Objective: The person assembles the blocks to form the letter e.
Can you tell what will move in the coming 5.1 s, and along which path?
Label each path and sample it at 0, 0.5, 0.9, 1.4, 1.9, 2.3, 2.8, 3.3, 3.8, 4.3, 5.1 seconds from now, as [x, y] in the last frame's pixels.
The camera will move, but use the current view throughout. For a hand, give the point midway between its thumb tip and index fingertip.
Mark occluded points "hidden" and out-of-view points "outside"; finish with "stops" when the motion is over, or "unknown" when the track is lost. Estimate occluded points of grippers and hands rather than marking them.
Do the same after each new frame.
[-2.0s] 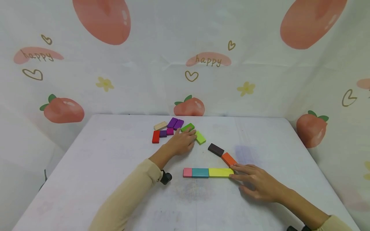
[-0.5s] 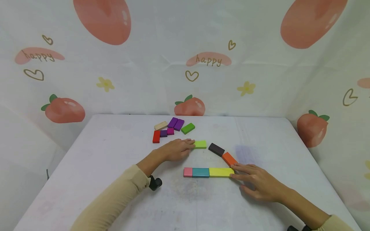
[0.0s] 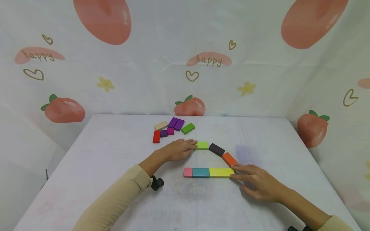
darker green block: [188, 128] [188, 128] [188, 128] [189, 128] [189, 130] [187, 135] [185, 140] [183, 144] [183, 148] [184, 149] [187, 151]
left hand: [194, 150] [194, 149] [190, 138] [189, 135] [187, 138] [184, 143] [181, 148] [178, 150] [179, 154] [180, 156] [185, 158]

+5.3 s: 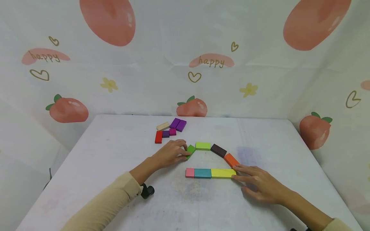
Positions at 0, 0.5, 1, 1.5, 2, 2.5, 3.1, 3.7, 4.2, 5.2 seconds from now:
purple rectangular block: [182, 126] [182, 126] [182, 126] [182, 125] [183, 129] [181, 137] [178, 144] [175, 151] [174, 156] [180, 167]
left hand: [187, 159] [187, 154] [181, 134] [181, 133] [181, 137] [177, 142] [175, 149] [173, 156] [171, 161] [178, 173]

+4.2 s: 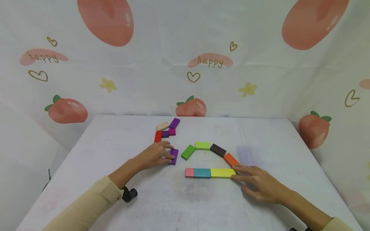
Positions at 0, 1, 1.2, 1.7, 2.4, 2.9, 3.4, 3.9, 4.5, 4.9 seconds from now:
purple rectangular block: [173, 157] [180, 167] stops
red block: [158, 137] [158, 137] [158, 137] [158, 137] [158, 137] [158, 137] [158, 138] [156, 143] [158, 153] [163, 161]
left hand: [171, 161] [177, 173] [179, 173] [180, 173] [179, 168] [160, 141] [156, 139] [153, 146] [153, 157] [159, 166]

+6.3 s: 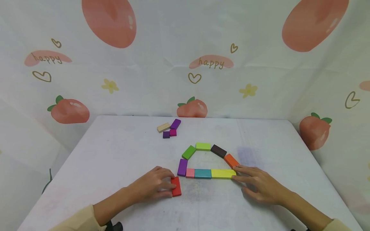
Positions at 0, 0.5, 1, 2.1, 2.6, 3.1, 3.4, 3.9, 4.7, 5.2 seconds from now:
red block: [176, 186] [180, 188] [182, 187] stops
plain wooden block: [164, 127] [164, 127] [164, 127] [164, 127] [164, 127] [164, 127] [164, 127] [164, 127] [152, 133] [150, 139]
left hand: [173, 194] [177, 195] [179, 195] [182, 193] [181, 190] [166, 145] [160, 131] [159, 131] [145, 139] [143, 144]

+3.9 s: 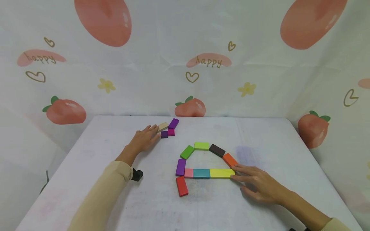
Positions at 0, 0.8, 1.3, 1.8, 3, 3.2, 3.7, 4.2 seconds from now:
plain wooden block: [161, 127] [150, 133] [148, 139] [148, 141] [178, 157] [185, 166] [197, 188] [199, 198]
left hand: [157, 131] [143, 139] [140, 144] [142, 145] [171, 161] [178, 169] [191, 190] [192, 200]

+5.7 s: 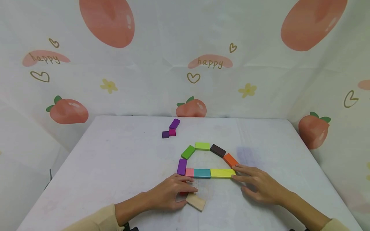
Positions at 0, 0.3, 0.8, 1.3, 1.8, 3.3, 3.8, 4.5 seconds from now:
purple rectangular block: [175, 124] [175, 124] [175, 124] [175, 124] [175, 124] [175, 124] [176, 122] [192, 129]
left hand: [191, 199] [191, 199] [186, 165] [171, 129] [167, 122] [169, 124] [171, 121] [187, 127]

